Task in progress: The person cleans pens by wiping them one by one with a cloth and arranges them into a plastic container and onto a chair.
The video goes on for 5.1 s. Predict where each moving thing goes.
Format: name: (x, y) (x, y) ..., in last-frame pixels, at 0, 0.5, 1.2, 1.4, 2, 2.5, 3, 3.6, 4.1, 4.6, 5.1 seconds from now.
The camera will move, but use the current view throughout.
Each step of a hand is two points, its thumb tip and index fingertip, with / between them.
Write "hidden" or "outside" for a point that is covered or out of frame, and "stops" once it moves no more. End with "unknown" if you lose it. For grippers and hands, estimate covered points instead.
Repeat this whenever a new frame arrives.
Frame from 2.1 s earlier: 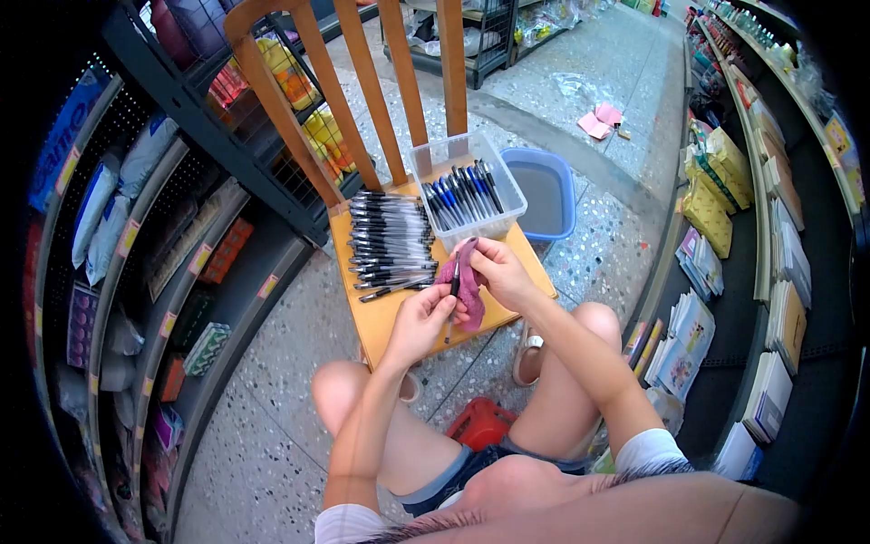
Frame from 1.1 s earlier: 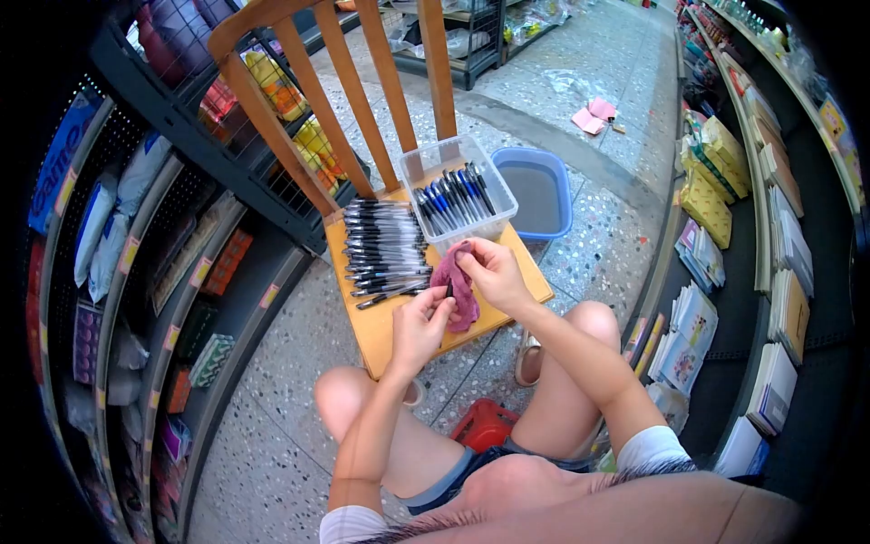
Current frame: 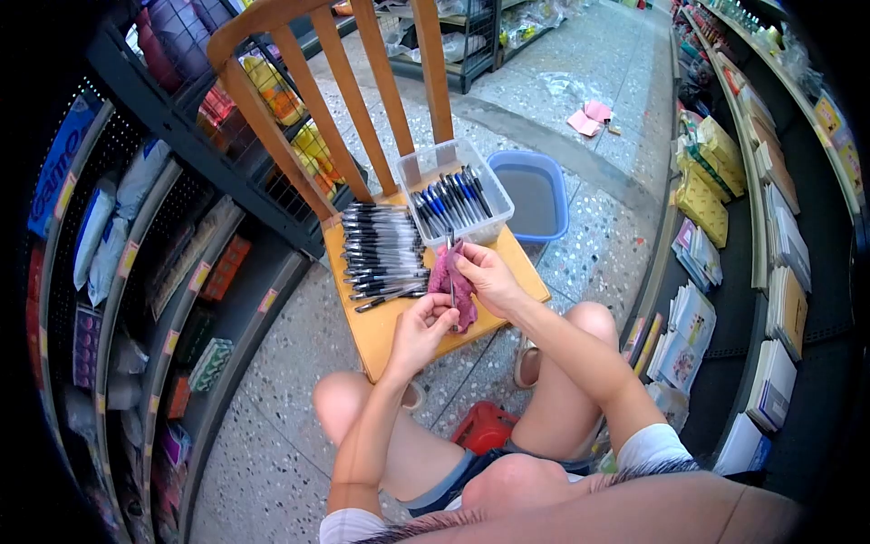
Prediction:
pink cloth: (454, 287) (455, 290) (453, 279) (451, 285) (454, 286) (451, 289) (443, 300) (435, 301) stops
clear pen with black grip: (451, 272) (451, 274) (452, 266) (450, 265) (452, 253) (444, 252) (432, 259) (410, 292) (382, 283) (383, 284) (395, 288)
left hand: (456, 312)/(455, 304) (454, 311)/(450, 304) (445, 307)/(448, 299) (448, 307)/(450, 300) (449, 307)/(450, 300) (444, 303)/(452, 307) (440, 307)/(448, 312) (401, 284)/(407, 272) (379, 277)/(376, 271) (370, 274)/(370, 269) (374, 277)/(381, 266)
right hand: (453, 258)/(440, 249) (455, 255)/(442, 253) (465, 241)/(451, 241) (459, 253)/(445, 252) (455, 255)/(445, 255) (451, 263)/(439, 263) (439, 283)/(428, 286) (427, 311)/(426, 322) (429, 312)/(426, 318) (429, 311)/(427, 316) (437, 315)/(436, 314)

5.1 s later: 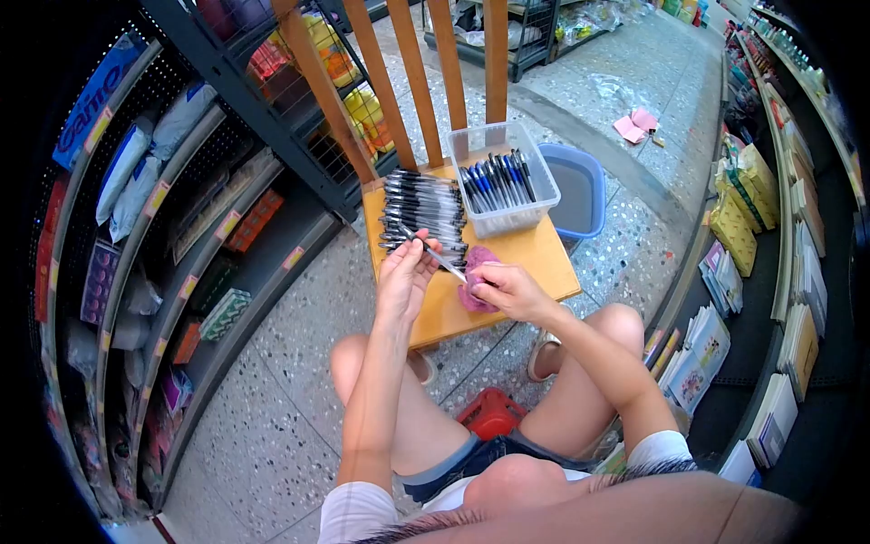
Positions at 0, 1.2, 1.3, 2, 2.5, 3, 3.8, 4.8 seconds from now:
pink cloth: (478, 279) (511, 271) (513, 269) (527, 263) stops
clear pen with black grip: (435, 256) (439, 253) (440, 253) (439, 248) (442, 226) (470, 165) (521, 149) (518, 179)
right hand: (475, 288)/(473, 287) (537, 253)/(535, 246) (541, 258)/(534, 249) (478, 287)/(475, 273) (476, 265)/(474, 253) (499, 204)/(501, 198) (542, 178)/(544, 177) (540, 182)/(544, 189)

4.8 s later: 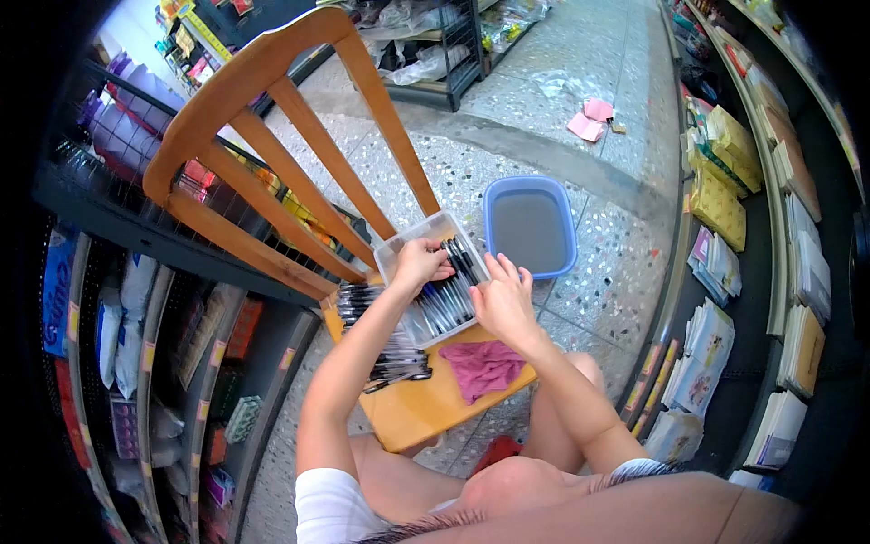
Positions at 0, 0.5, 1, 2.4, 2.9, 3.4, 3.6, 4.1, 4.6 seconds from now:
pink cloth: (483, 367) (483, 367) (483, 367) (483, 367) (477, 370) (474, 385) (461, 391) (430, 398) (446, 396)
clear pen with black grip: (461, 272) (461, 273) (459, 291) hidden hidden hidden hidden hidden hidden
clear pen with black grip: (397, 379) (397, 379) (397, 379) (391, 384) (408, 385) (427, 395) (424, 396) (426, 410) (434, 406)
left hand: (445, 252)/(442, 246) (447, 251)/(443, 245) (379, 292)/(390, 290) (373, 393)/(372, 384) (391, 385)/(389, 374) (415, 392)/(414, 378) (417, 393)/(418, 379) (430, 402)/(425, 395) (437, 404)/(432, 396)
right hand: (476, 292)/(484, 293) (476, 291)/(483, 292) (466, 287)/(472, 278) (417, 410)/(417, 403) (500, 367)/(500, 340) (495, 382)/(486, 375) (472, 381)/(466, 371) (427, 402)/(417, 393) (434, 375)/(430, 375)

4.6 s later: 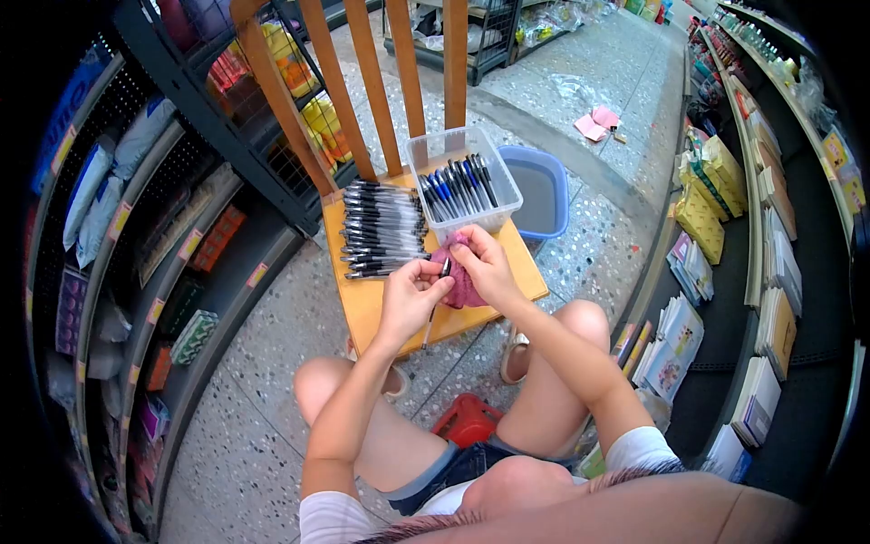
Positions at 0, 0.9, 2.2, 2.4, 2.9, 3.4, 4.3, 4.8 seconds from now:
pink cloth: (459, 276) (452, 273) (457, 271) (446, 280) (449, 275) (463, 259) (468, 272) (471, 275)
clear pen with black grip: (436, 298) (435, 297) (446, 270) (438, 264) (440, 263) (452, 273) (439, 260) (445, 261)
left hand: (450, 281)/(445, 273) (443, 272)/(451, 272) (446, 287)/(453, 281) (444, 283)/(449, 275) (447, 286)/(445, 277) (453, 288)/(461, 282) (439, 278)/(451, 273) (444, 278)/(456, 274)
right hand: (456, 244)/(450, 245) (450, 259)/(446, 255) (458, 246)/(454, 238) (443, 271)/(439, 260) (448, 265)/(444, 254) (466, 237)/(460, 230) (473, 250)/(486, 249) (479, 250)/(485, 246)

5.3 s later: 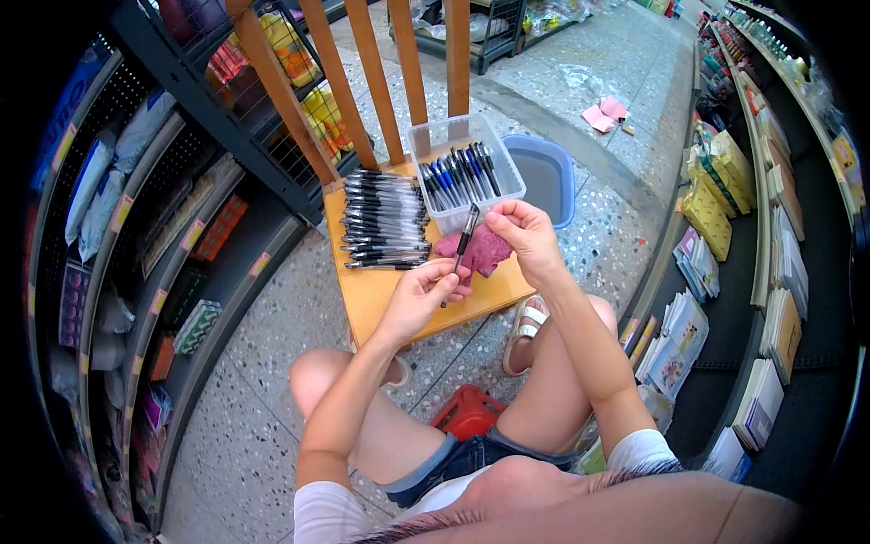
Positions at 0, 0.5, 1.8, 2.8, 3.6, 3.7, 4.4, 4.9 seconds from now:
pink cloth: (477, 248) (479, 280) (463, 244) (445, 277) (440, 279) (441, 280) (446, 281) (453, 280)
clear pen with black grip: (458, 256) (446, 232) (475, 237) (419, 259) (422, 254) (416, 254) (400, 243) (406, 240)
left hand: (453, 274)/(464, 271) (444, 252)/(455, 250) (467, 284)/(476, 281) (404, 233)/(406, 224) (412, 239)/(415, 229) (403, 234)/(405, 225) (382, 225)/(386, 215) (383, 226)/(387, 215)
right hand: (492, 217)/(489, 215) (466, 269)/(455, 266) (483, 227)/(464, 222) (436, 279)/(427, 288) (433, 269)/(426, 283) (431, 272)/(425, 289) (444, 283)/(444, 294) (459, 272)/(466, 285)

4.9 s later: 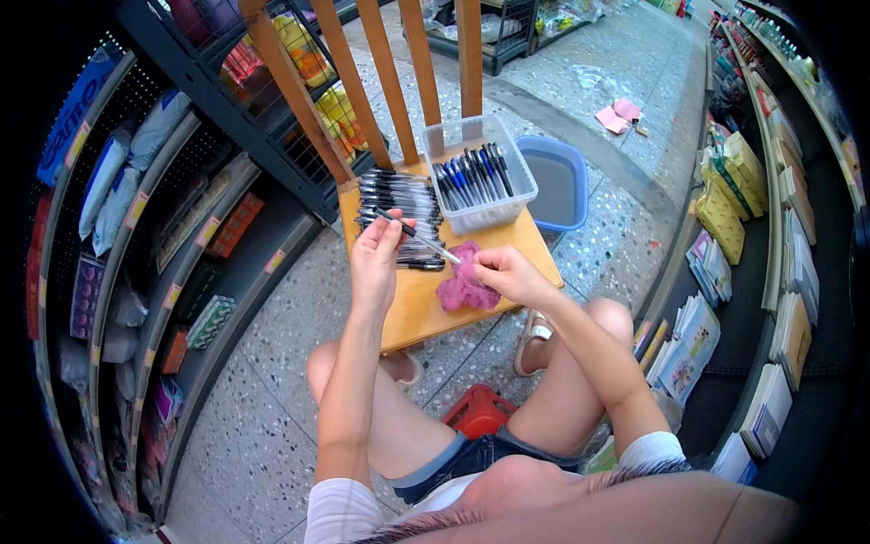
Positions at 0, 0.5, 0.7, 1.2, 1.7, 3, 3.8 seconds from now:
pink cloth: (465, 279) (462, 279) (466, 280) (480, 278) (489, 272) stops
clear pen with black grip: (419, 238) (438, 254) (437, 253) (432, 251) (430, 246) (503, 146) (507, 176)
left hand: (396, 225)/(401, 213) (418, 232)/(426, 227) (412, 229)/(420, 221) (410, 228)/(413, 219) (411, 224)/(415, 214) (484, 121)/(487, 128) (503, 142)/(499, 152)
right hand: (470, 271)/(477, 284) (472, 288)/(471, 287) (475, 278)/(474, 274) (497, 252)/(491, 239) (466, 287)/(461, 282) (523, 177)/(527, 174) (526, 177)/(526, 175)

